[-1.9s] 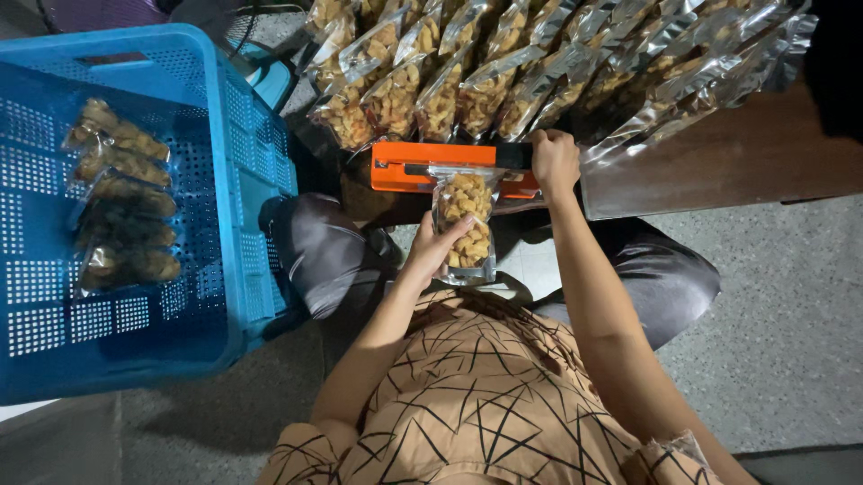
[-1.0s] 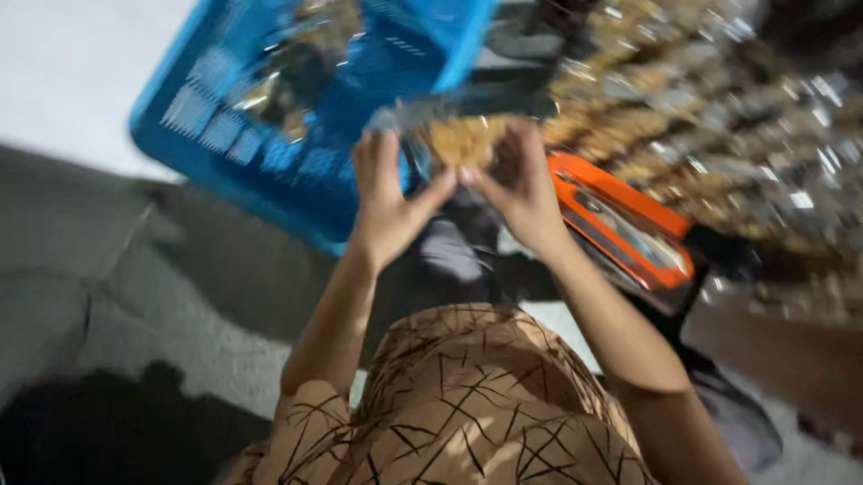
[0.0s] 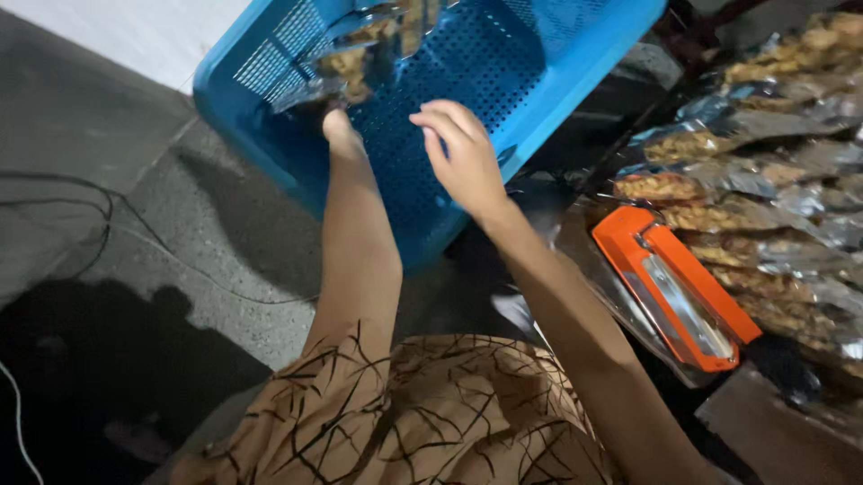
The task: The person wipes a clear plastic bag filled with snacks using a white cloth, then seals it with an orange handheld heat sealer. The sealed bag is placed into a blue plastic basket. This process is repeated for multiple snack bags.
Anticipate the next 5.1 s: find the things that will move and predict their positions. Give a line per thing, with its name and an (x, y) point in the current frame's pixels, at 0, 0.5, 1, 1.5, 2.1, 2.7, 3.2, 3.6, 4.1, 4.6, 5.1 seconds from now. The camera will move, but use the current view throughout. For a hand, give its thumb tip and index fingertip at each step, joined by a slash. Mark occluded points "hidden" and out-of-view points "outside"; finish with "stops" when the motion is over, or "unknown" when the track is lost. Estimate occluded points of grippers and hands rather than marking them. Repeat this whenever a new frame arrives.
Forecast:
clear snack bag: hidden hidden outside (700, 432) (679, 388) (674, 384) (673, 380) (672, 379) (669, 377) (677, 387) (684, 352)
orange heat sealer with black handle: (674, 286) (674, 286) (674, 286) (681, 303) (654, 287) (654, 288) (665, 291) (666, 291) (670, 293) (672, 295) (674, 306)
left hand: (376, 77)/(344, 68) (676, 301)/(696, 291) outside (721, 454)/(688, 410) (698, 403)/(672, 372) (693, 400)/(666, 368) (693, 398)/(662, 365) (690, 395)/(664, 366) (686, 392)/(654, 352) (693, 393)/(657, 360) (660, 400)/(653, 325)
right hand: (434, 139)/(426, 128) (855, 483)/outside outside (857, 422)/(851, 412) (789, 367)/(768, 355) (793, 374)/(770, 357) (814, 382)/(789, 368) (815, 382)/(788, 366) (819, 383)/(796, 371) (847, 379)/(837, 366) (660, 388)/(688, 352)

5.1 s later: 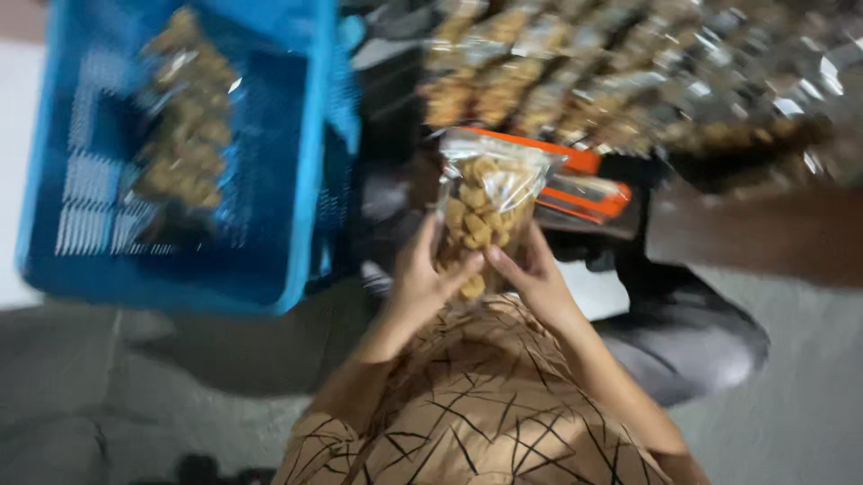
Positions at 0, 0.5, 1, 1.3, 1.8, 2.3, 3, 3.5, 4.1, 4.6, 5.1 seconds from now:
clear snack bag: (488, 209) (168, 91) (191, 69) (220, 38) (248, 67) stops
clear snack bag: hidden hidden hidden hidden (856, 166) (712, 266) (541, 246) stops
left hand: (481, 256)/(447, 206) (216, 94)/(168, 81) (240, 77)/(230, 82) (275, 60)/(258, 47) (630, 162)/(645, 160) (658, 310)/(688, 226) (550, 247)/(522, 217) (551, 246)/(531, 219) (555, 237)/(523, 214) (551, 245)/(521, 217) (550, 244)/(519, 214)
right hand: (492, 248)/(502, 207) (211, 101)/(186, 40) (223, 120)/(223, 119) (300, 137)/(289, 133) outside/(856, 181) (768, 256)/(784, 232) (660, 164)/(649, 176) (653, 174)/(635, 185) (657, 173)/(639, 173) (658, 174)/(645, 177) (646, 178)/(626, 180)

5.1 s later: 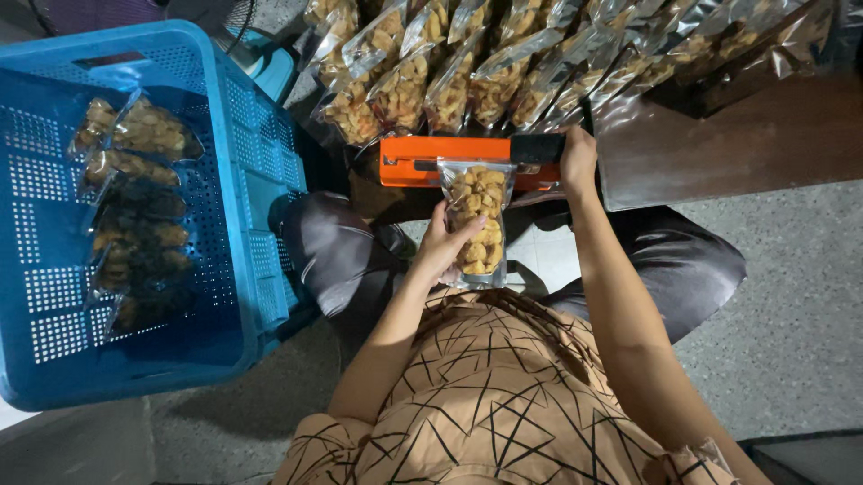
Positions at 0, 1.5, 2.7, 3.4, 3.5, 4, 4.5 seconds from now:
clear snack bag: (476, 222) (473, 221) (449, 237) (427, 219) (366, 181) (108, 168) (127, 165)
left hand: (482, 221)/(454, 198) (480, 221)/(452, 199) (458, 266)/(410, 212) (440, 257)/(375, 191) (383, 235)/(301, 174) (118, 170)/(62, 179) (152, 180)/(117, 199)
right hand: (573, 126)/(556, 133) (573, 126)/(557, 137) (469, 244)/(457, 223) (439, 235)/(437, 193) (391, 218)/(394, 166) (140, 172)/(135, 122) (136, 187)/(132, 162)

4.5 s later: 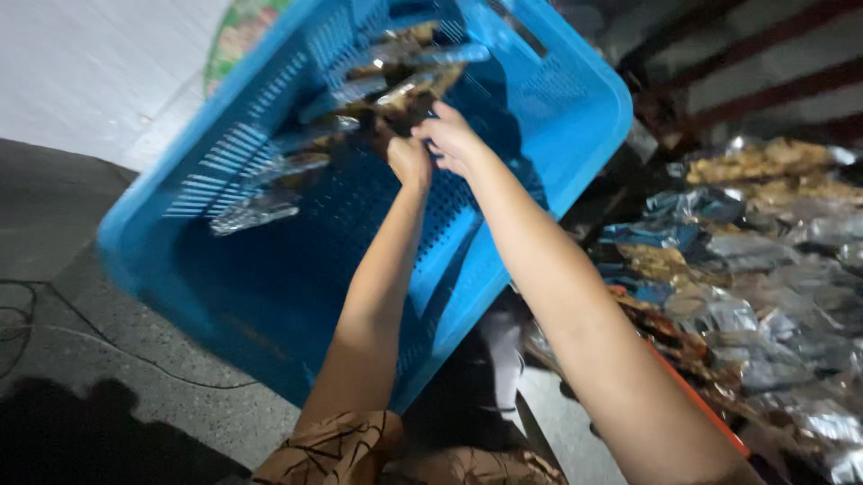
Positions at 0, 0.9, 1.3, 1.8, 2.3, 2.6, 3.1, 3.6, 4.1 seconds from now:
clear snack bag: (415, 97) (472, 155) stops
clear snack bag: outside outside outside outside (640, 437) (636, 425) stops
orange heat sealer with black handle: (733, 448) (733, 448) (733, 448) (733, 448) (697, 400) (677, 379) stops
left hand: (417, 126)/(377, 111) (782, 413)/(797, 410) outside outside outside/(678, 457) outside/(671, 447) (689, 484)/(675, 449) outside/(672, 454) (688, 483)/(667, 452)
right hand: (415, 132)/(424, 102) outside outside outside (816, 440)/(795, 432) (779, 424)/(766, 417) (779, 429)/(761, 421) (771, 432)/(750, 418) (765, 433)/(749, 418)

